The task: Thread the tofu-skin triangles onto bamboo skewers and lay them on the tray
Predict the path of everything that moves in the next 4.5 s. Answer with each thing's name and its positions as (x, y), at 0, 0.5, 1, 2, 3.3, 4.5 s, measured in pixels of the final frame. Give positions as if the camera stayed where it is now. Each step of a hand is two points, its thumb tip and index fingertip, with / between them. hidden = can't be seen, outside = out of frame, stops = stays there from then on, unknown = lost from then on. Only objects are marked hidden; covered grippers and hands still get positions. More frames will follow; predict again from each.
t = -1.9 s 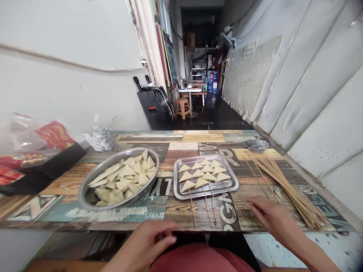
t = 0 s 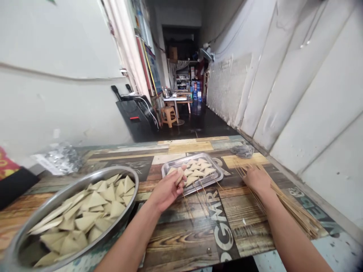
bamboo skewer: hidden (204, 173) (189, 186) (189, 187) (188, 186) (189, 183)
tofu-skin triangle: (180, 176) (170, 173) (174, 174) (174, 175) (178, 176) (181, 176)
left hand: (183, 172)/(187, 167) (170, 171)/(171, 169) (172, 172)/(174, 170) (172, 172)/(173, 172) (177, 174)/(178, 173) (178, 172)/(181, 172)
right hand: (247, 176)/(250, 177) (207, 177)/(203, 174) (199, 196)/(189, 188) (200, 196)/(189, 189) (197, 197)/(188, 192) (198, 194)/(193, 189)

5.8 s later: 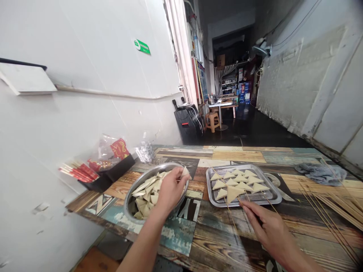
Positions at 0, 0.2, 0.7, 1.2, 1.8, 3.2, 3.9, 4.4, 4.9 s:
bamboo skewer: (235, 197) (237, 197) (245, 192) (245, 196) (241, 197) (237, 196) stops
tofu-skin triangle: (233, 193) (234, 193) (244, 191) (246, 196) (242, 197) (237, 195) stops
tofu-skin triangle: (185, 173) (203, 172) (210, 173) (209, 174) (208, 174) (216, 179) (225, 180) stops
left hand: (190, 176)/(188, 177) (207, 171)/(207, 168) (210, 173)/(210, 172) (207, 174)/(209, 172) (205, 172)/(208, 171) (213, 177)/(216, 177) (212, 183)/(210, 173) (177, 178)/(175, 178) unknown
right hand: (247, 212)/(240, 203) (248, 210)/(240, 203) (259, 202)/(250, 197) (262, 206)/(251, 202) (258, 206)/(248, 203) (251, 207)/(242, 202) (252, 205)/(243, 197) (252, 206)/(245, 196) (251, 208)/(242, 198)

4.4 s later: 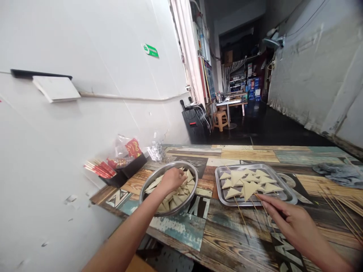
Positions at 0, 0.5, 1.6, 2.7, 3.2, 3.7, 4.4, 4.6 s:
bamboo skewer: (250, 191) (249, 193) (251, 191) (254, 198) (254, 198) (254, 198) (250, 199) (249, 198)
tofu-skin triangle: (249, 190) (248, 192) (250, 190) (256, 200) (256, 200) (255, 199) (251, 199) (250, 199)
tofu-skin triangle: (235, 178) (235, 179) (238, 177) (239, 187) (239, 187) (239, 187) (236, 187) (235, 187)
right hand: (264, 207)/(256, 196) (263, 208)/(254, 199) (267, 204)/(256, 197) (274, 211)/(263, 205) (274, 210)/(263, 204) (272, 208)/(262, 205) (266, 210)/(256, 205) (265, 209)/(255, 205)

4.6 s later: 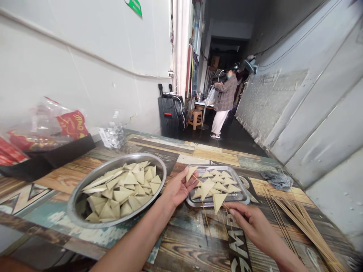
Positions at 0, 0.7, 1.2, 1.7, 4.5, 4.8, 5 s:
bamboo skewer: (217, 199) (216, 198) (224, 194) (243, 189) (249, 201) stops
bamboo skewer: hidden hidden hidden hidden (260, 180) (248, 192) (247, 198)
tofu-skin triangle: (218, 200) (216, 198) (220, 192) (236, 188) (235, 191) stops
tofu-skin triangle: (206, 187) (205, 187) (208, 183) (221, 179) hidden hidden hidden
tofu-skin triangle: (191, 172) (196, 176) (199, 175) (209, 174) hidden hidden hidden
left hand: (189, 170)/(190, 169) (194, 173)/(196, 174) (194, 173)/(196, 172) (196, 178)/(197, 174) (147, 174)/(150, 172) (156, 175)/(146, 176) (159, 176)/(155, 173)
right hand: (231, 211)/(221, 206) (228, 210)/(220, 205) (232, 203)/(224, 200) (246, 197)/(241, 197) (260, 182)/(257, 180) (241, 190)/(237, 186) (244, 195)/(238, 190)

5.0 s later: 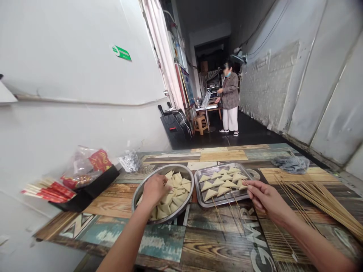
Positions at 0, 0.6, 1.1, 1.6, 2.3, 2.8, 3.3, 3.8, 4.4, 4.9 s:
bamboo skewer: (252, 188) (247, 197) (238, 207) (238, 206) (237, 206) (236, 205) stops
tofu-skin triangle: (169, 183) (223, 184) (219, 185) (214, 181) (216, 182) (216, 182) (217, 184) (218, 185) (220, 186) (220, 183)
left hand: (170, 186)/(167, 184) (224, 185)/(224, 182) (216, 182)/(218, 174) (212, 180)/(212, 176) (213, 181)/(212, 180) (214, 181)/(211, 181) (216, 183)/(213, 182) (215, 181)/(213, 181) (218, 183)/(217, 183) (219, 184)/(216, 181)
right hand: (247, 186)/(243, 183) (240, 193)/(235, 195) (233, 202)/(230, 204) (235, 203)/(232, 205) (234, 203)/(231, 207) (234, 203)/(230, 206) (232, 202)/(232, 208) (231, 203)/(231, 210) (233, 206)/(230, 208) (234, 205)/(228, 202)

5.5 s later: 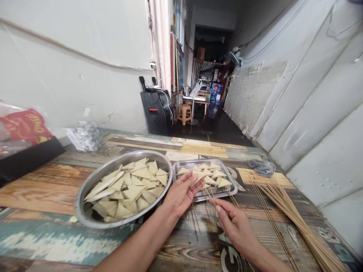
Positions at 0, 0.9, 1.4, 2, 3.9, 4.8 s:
bamboo skewer: (214, 203) (214, 204) (214, 202) (214, 202) (218, 196) (221, 193)
tofu-skin triangle: (199, 177) (198, 178) (203, 182) (206, 183) (212, 181) (211, 182)
left hand: (196, 176)/(194, 173) (196, 176)/(194, 174) (202, 182)/(199, 178) (204, 181)/(201, 181) unknown
right hand: (216, 208)/(208, 201) (215, 209)/(207, 204) (215, 206)/(209, 207) (214, 205)/(211, 209) (221, 206)/(213, 206) (224, 193)/(221, 195)

